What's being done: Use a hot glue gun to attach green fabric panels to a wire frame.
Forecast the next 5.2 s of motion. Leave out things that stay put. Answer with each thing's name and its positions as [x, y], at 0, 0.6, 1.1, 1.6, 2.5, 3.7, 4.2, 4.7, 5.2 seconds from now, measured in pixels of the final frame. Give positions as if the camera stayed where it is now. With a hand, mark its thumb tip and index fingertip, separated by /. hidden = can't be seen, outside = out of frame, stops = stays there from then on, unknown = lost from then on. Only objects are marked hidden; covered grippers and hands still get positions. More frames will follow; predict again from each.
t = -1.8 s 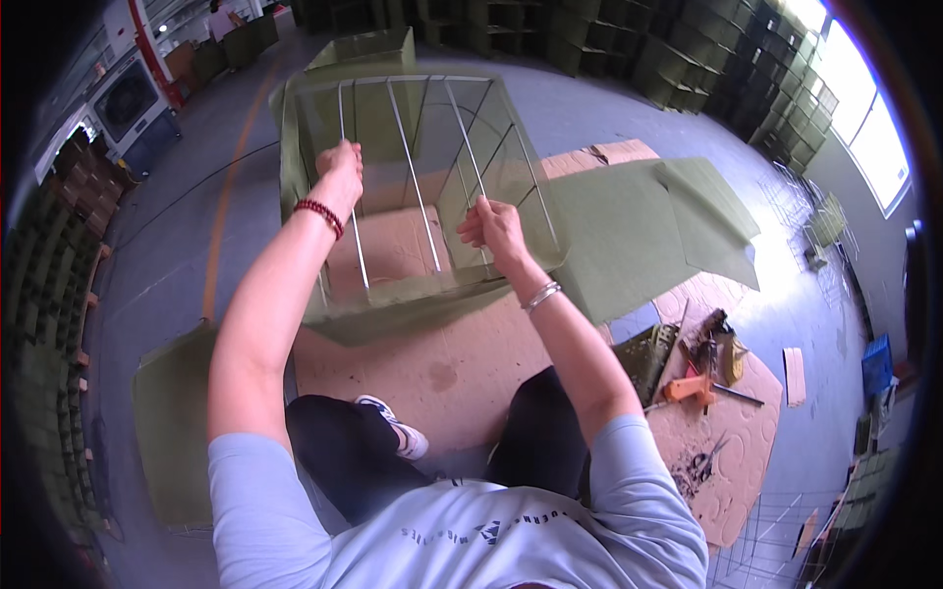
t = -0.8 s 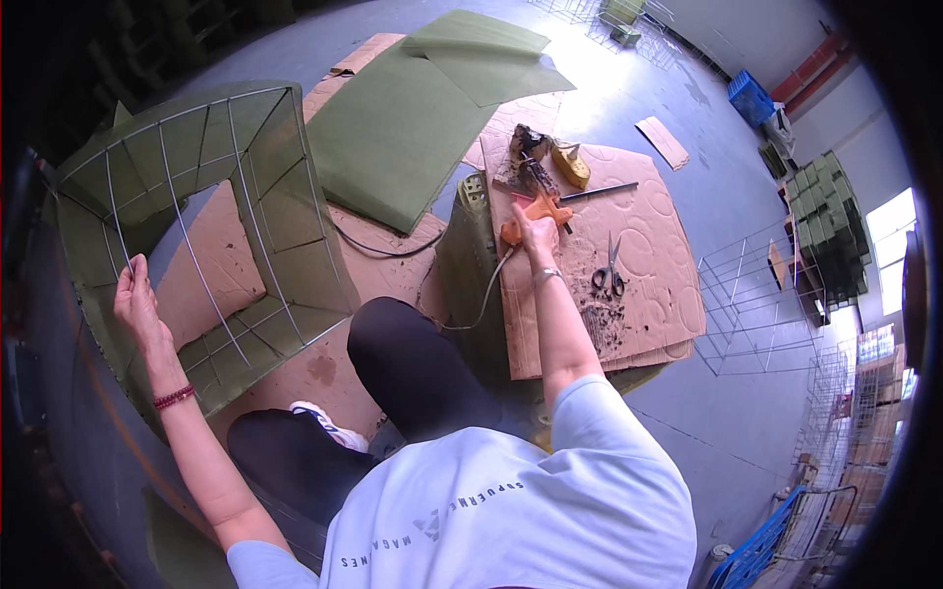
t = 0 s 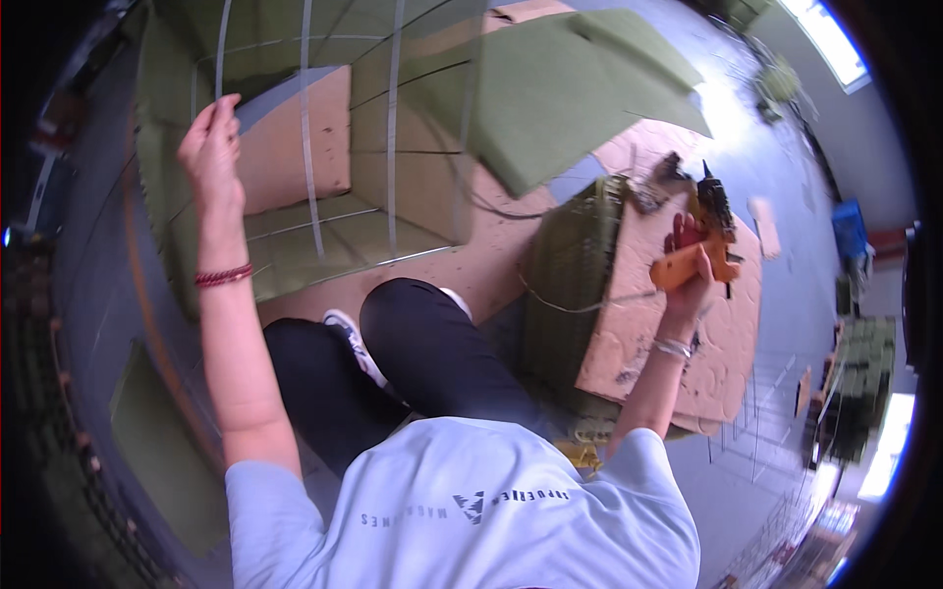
wire frame covered in green fabric: [309, 133] [299, 182] [292, 196] [305, 195] stops
orange hot glue gun: [710, 247] [468, 275] [464, 309] [457, 321] [449, 328] [484, 306] [497, 296] stops
left hand: [224, 97]/[236, 94] [235, 173]/[242, 161] [225, 187]/[233, 172] [245, 179]/[253, 168] [252, 170]/[261, 154] stops
right hand: [702, 250]/[696, 223] [480, 323]/[470, 307] [472, 354]/[461, 342] [463, 367]/[458, 357] [457, 372]/[452, 363] [485, 351]/[484, 337] [499, 340]/[499, 325] [489, 349]/[487, 334] [493, 348]/[490, 331]

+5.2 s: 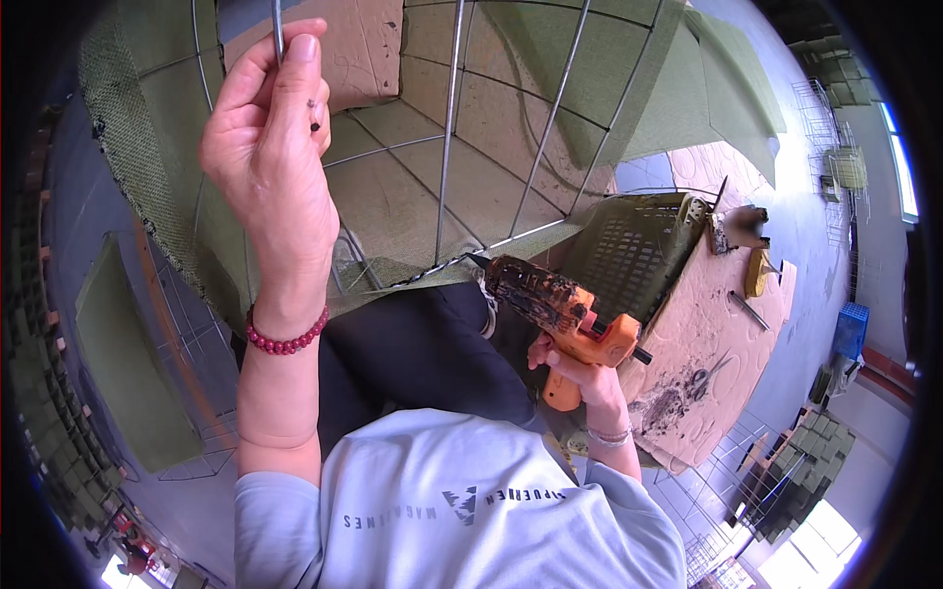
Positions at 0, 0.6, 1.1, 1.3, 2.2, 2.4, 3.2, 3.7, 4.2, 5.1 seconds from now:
orange hot glue gun: [572, 315] [589, 311] [582, 310] [591, 305] [589, 308] [602, 301] [618, 293] [624, 289] [627, 282] [631, 282]
left hand: [310, 40]/[323, 26] [308, 39]/[320, 23] [308, 39]/[321, 20] [303, 37]/[322, 18] [304, 40]/[323, 21] [305, 40]/[324, 22] [311, 37]/[328, 20] [305, 40]/[322, 21] [319, 36]/[336, 21] [342, 37]/[361, 27]
right hand: [544, 359]/[545, 337] [561, 348]/[565, 327] [554, 348]/[558, 326] [563, 341]/[568, 319] [565, 342]/[569, 319] [573, 331]/[579, 309] [591, 319]/[597, 297] [601, 314]/[605, 293] [600, 302]/[606, 287] [603, 305]/[610, 291]

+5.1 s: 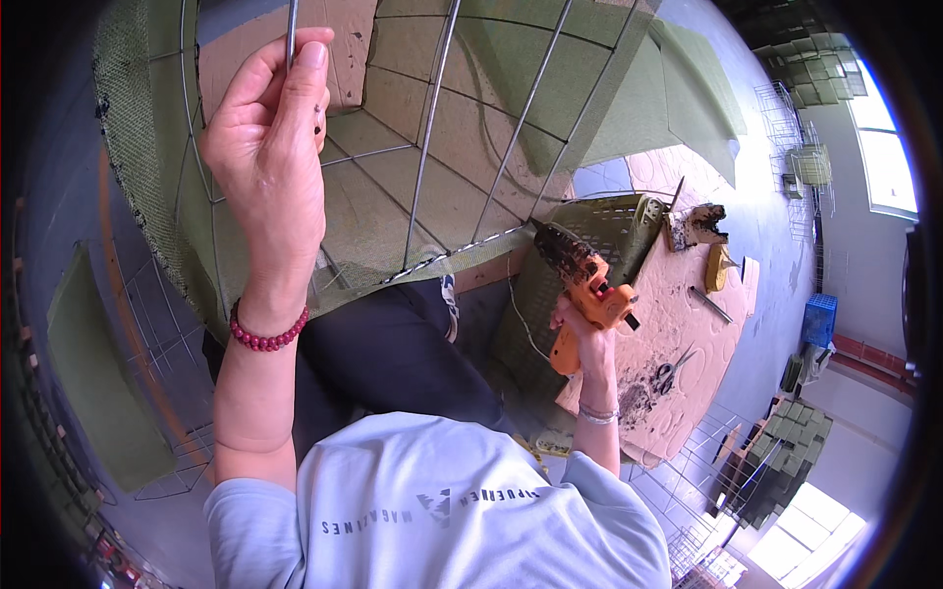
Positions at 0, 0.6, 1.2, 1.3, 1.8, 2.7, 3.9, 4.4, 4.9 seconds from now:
wire frame covered in green fabric: [371, 118] [364, 119] [358, 120] [359, 121] [360, 122] [358, 120] [352, 122] [358, 118] [350, 117]
orange hot glue gun: [588, 280] [594, 273] [603, 258] [603, 258] [614, 245] [627, 229] [634, 218] [628, 218] [628, 215]
left hand: [315, 45]/[332, 37] [307, 47]/[327, 35] [310, 45]/[329, 37] [310, 45]/[329, 36] [313, 45]/[332, 37] [312, 45]/[331, 37] [307, 46]/[323, 34] [309, 42]/[326, 27] [297, 45]/[314, 26]
right hand: [562, 303]/[568, 290] [567, 297]/[574, 282] [575, 283]/[581, 269] [576, 282]/[583, 268] [585, 272]/[590, 260] [598, 249]/[600, 239] [601, 241]/[602, 233] stops

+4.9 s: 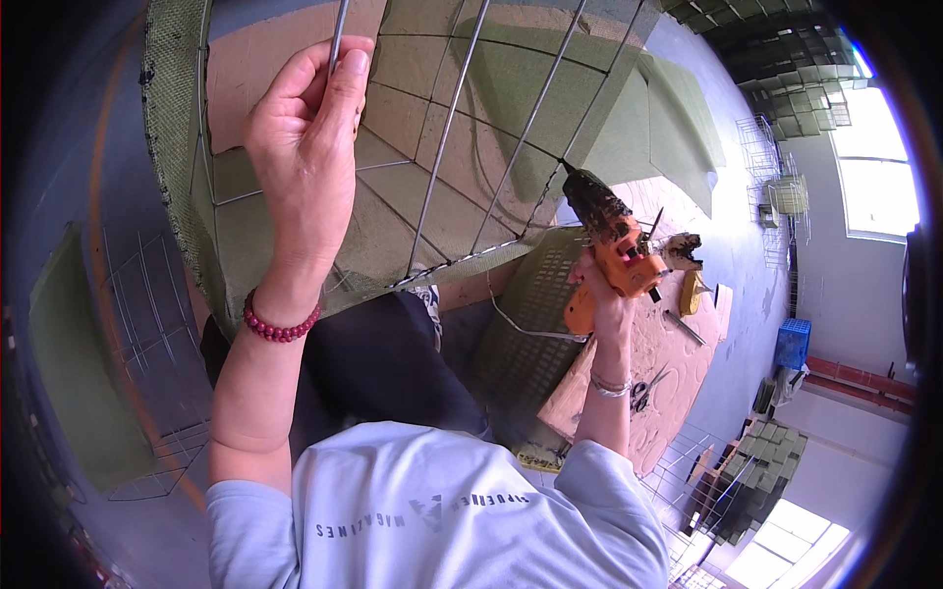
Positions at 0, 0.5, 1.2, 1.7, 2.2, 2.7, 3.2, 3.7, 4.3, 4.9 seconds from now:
wire frame covered in green fabric: [398, 128] [406, 132] [411, 129] [407, 130] [383, 106] [374, 16] [379, 5] outside [356, 15] [342, 31]
orange hot glue gun: [614, 240] [614, 238] [626, 233] [625, 235] [639, 263] [674, 320] [652, 290] [650, 283] [659, 288] [659, 288]
left hand: [364, 52]/[375, 38] [384, 60]/[393, 53] [380, 63]/[393, 53] [375, 61]/[388, 53] [355, 43]/[365, 28] outside outside outside outside outside
right hand: [585, 259]/[586, 252] [585, 259]/[588, 252] [595, 253]/[597, 245] [596, 253]/[599, 246] [612, 277]/[609, 265] [683, 308]/[675, 302] [663, 281]/[648, 270] [635, 286]/[623, 295] [610, 276]/[598, 280] [585, 498]/[574, 507]

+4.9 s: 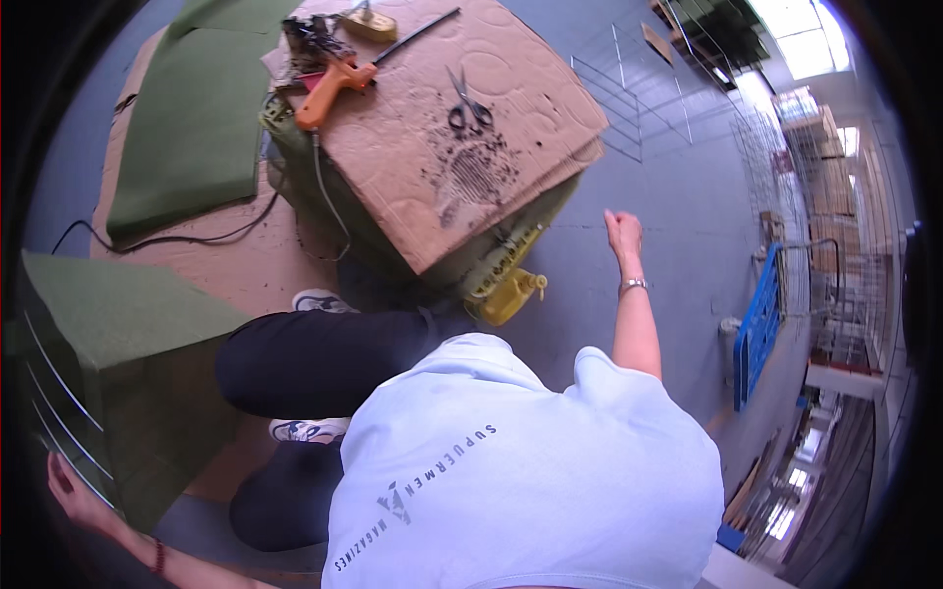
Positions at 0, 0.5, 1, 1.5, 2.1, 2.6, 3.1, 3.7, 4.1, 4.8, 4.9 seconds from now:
left hand: [58, 454]/[49, 448] [89, 436]/[82, 423] [126, 446]/[120, 436] [231, 370]/[175, 342] [196, 469]/[91, 413] [134, 490]/[71, 429] [149, 456]/[128, 449] [109, 430]/[96, 430] [109, 404]/[109, 408] [119, 461]/[110, 462] [124, 448]/[113, 451]
right hand: [605, 213]/[611, 228] [545, 281]/[533, 296] [534, 279]/[545, 295] [226, 270]/[206, 258] unknown

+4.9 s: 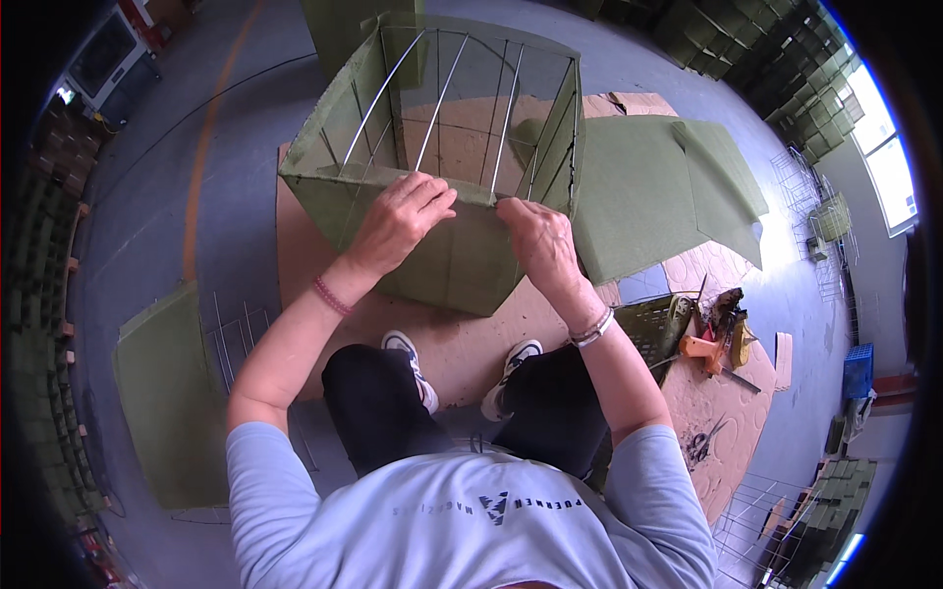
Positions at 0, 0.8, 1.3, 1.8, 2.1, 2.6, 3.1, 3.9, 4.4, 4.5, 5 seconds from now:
wire frame covered in green fabric: [439, 162] [446, 161] [453, 163] [451, 161] [459, 164] [462, 159] [466, 161] [459, 167] [459, 171] [457, 165] [424, 166]
left hand: [450, 212]/[450, 196] [485, 208]/[477, 203] [459, 214]/[456, 207] [419, 218]/[422, 205] [444, 214]/[439, 208] [459, 212]/[454, 209] [355, 223]/[351, 207] [438, 220]/[442, 194] [466, 209]/[439, 213] [464, 195]/[438, 203] [379, 157]/[347, 181]
right hand: [515, 223]/[509, 210] [495, 225]/[492, 205] [501, 220]/[498, 214] [477, 219]/[478, 215] [491, 216]/[497, 214] [489, 207]/[491, 189] [447, 221]/[449, 214] [466, 213]/[467, 189] [548, 223]/[544, 208] [549, 218]/[542, 206] [441, 248]/[441, 233]

